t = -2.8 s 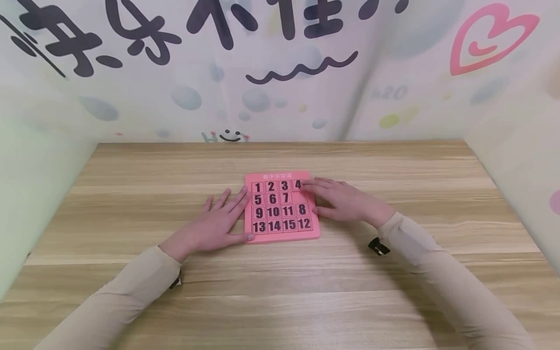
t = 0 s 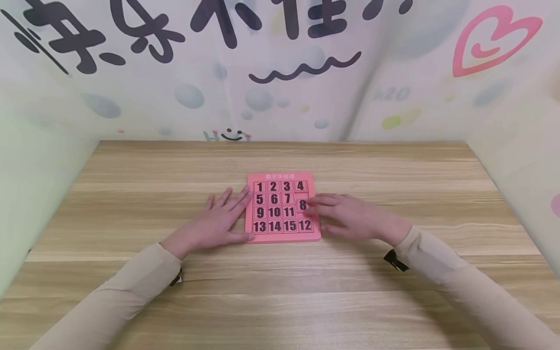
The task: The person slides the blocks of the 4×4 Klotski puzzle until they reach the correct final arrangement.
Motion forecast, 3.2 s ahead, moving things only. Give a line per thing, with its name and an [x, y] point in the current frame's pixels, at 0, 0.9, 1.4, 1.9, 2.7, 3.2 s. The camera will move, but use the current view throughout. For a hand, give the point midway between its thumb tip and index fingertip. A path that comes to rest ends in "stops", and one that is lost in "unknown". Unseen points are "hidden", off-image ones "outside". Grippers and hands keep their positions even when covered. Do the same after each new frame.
right hand: [311, 220] [310, 214] [310, 214] [315, 221] [317, 242] unknown

